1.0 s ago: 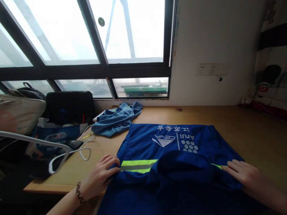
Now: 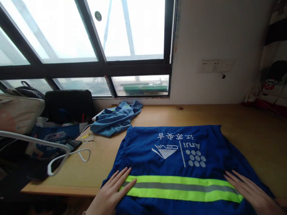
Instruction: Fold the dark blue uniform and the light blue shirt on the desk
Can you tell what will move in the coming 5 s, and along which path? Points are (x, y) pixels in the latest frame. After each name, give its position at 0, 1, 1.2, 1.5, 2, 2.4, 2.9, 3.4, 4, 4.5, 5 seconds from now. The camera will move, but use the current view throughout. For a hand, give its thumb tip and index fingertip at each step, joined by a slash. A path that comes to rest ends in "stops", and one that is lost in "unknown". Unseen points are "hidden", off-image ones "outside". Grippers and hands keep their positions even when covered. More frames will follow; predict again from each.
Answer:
dark blue uniform: (182, 170) (178, 142) (175, 134) (175, 133) (176, 131) (175, 132) (177, 132) (177, 132) (176, 132) (177, 133) (174, 133)
left hand: (117, 192)/(136, 181) (160, 158)/(165, 157) unknown
right hand: (242, 193)/(224, 177) (197, 158)/(192, 158) (189, 139)/(192, 145) (189, 139)/(187, 135) (180, 139)/(174, 138) (193, 138)/(190, 142) (182, 144)/(175, 139) (179, 143)/(183, 146) (186, 138)/(185, 133) (186, 148)/(183, 150) (183, 150)/(180, 144)

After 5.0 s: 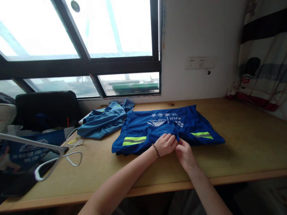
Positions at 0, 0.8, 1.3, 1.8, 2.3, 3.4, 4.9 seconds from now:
dark blue uniform: (166, 129) (166, 129) (166, 129) (166, 129) (166, 128) (190, 141) hidden
left hand: (175, 144)/(174, 145) (176, 146)/(177, 138) (175, 140)/(175, 140) (174, 141)/(174, 143) (158, 130)/(156, 124) (163, 134)/(160, 125) (170, 144)/(170, 137)
right hand: (174, 143)/(171, 138) (176, 139)/(178, 140) (183, 131)/(184, 126) (178, 123)/(178, 122) (171, 132)/(170, 124) (201, 151)/(206, 149) unknown

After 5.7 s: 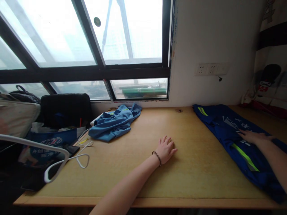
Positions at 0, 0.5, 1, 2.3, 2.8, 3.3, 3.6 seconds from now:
light blue shirt: (114, 122) (114, 122) (119, 124) hidden (137, 126) (180, 178) (178, 172)
left hand: (177, 150)/(175, 144) (144, 132)/(138, 127) (144, 131)/(144, 132) unknown

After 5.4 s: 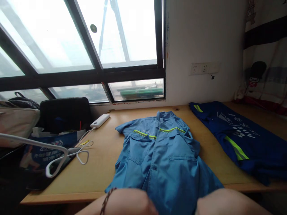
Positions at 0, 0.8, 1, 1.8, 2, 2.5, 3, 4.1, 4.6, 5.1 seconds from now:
light blue shirt: (161, 158) (164, 159) (164, 160) (164, 154) (164, 155) (163, 155) (164, 156) (164, 155) stops
left hand: outside (147, 128)/(144, 128) (142, 127)/(141, 127) (158, 132)/(158, 131) (155, 133)/(157, 132) (156, 134)/(155, 133) (157, 126)/(155, 127) (159, 127)/(156, 127) (160, 126)/(157, 126) (160, 124)/(157, 126)
right hand: outside/(190, 214) (169, 134)/(169, 127) (171, 138)/(168, 130) (160, 129)/(161, 128) (161, 129)/(163, 128) (164, 129)/(162, 128) (164, 126)/(164, 126) (160, 126)/(159, 124) stops

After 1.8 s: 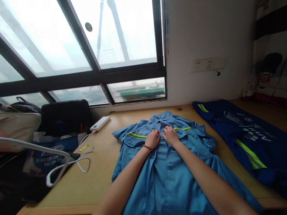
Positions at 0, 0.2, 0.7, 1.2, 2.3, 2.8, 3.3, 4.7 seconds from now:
left hand: (160, 136)/(160, 135) (157, 138)/(159, 136) (157, 139)/(157, 138) (159, 130)/(157, 131) (160, 132)/(158, 131) (162, 130)/(159, 130) (162, 128)/(159, 130) (161, 130)/(159, 125)
right hand: (162, 133)/(163, 132) (163, 133)/(165, 131) (166, 133)/(164, 132) (166, 130)/(166, 130) (162, 130)/(161, 128) stops

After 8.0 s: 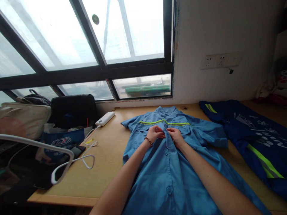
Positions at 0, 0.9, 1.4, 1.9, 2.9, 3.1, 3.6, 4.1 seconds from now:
light blue shirt: (172, 157) (172, 157) (172, 157) (173, 151) (172, 149) (172, 151) stops
left hand: (166, 133)/(162, 131) (163, 134)/(158, 130) (165, 134)/(161, 128) (162, 124)/(160, 120) (162, 138)/(162, 137) (163, 135)/(162, 135) (166, 136)/(163, 135) (165, 133)/(163, 133)
right hand: (165, 131)/(165, 130) (163, 132)/(166, 133) (168, 126)/(169, 134) (166, 143)/(166, 140) (166, 136)/(167, 137) (167, 134)/(164, 134) (168, 133)/(165, 132) (168, 131)/(165, 133)

